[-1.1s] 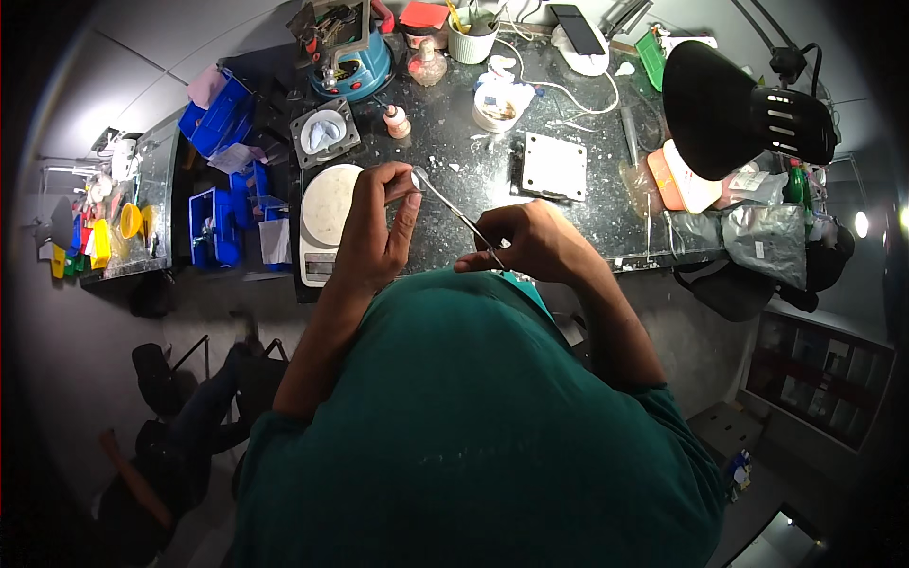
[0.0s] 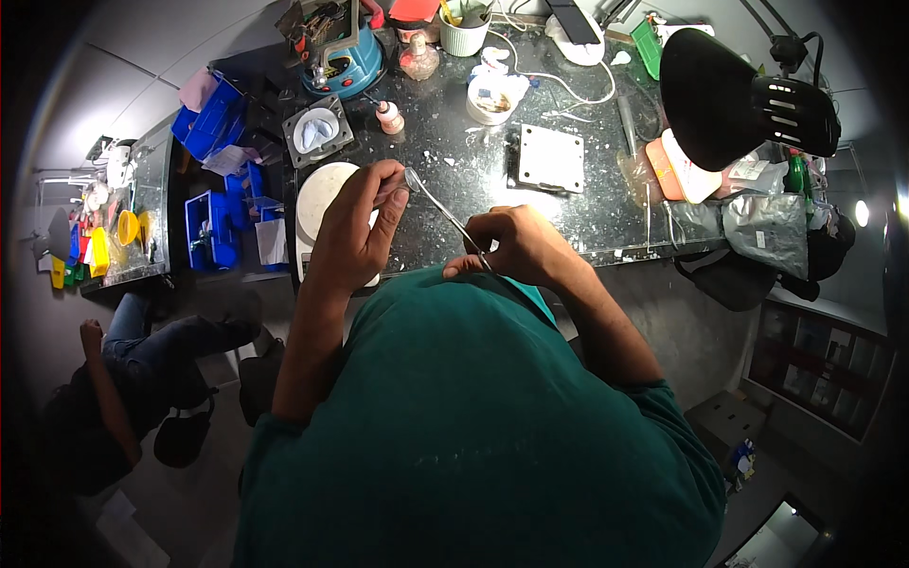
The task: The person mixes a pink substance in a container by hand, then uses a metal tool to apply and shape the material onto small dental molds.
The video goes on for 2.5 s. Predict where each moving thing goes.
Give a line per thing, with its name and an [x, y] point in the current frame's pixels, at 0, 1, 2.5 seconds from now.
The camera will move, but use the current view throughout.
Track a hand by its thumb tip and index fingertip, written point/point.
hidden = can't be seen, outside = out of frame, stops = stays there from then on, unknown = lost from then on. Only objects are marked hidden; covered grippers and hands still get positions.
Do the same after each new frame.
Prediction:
left hand: [404, 193]/[400, 173] [404, 191]/[408, 185] [390, 187]/[399, 194]
right hand: [452, 275]/[488, 252] [445, 299]/[470, 244] [443, 273]/[491, 253]

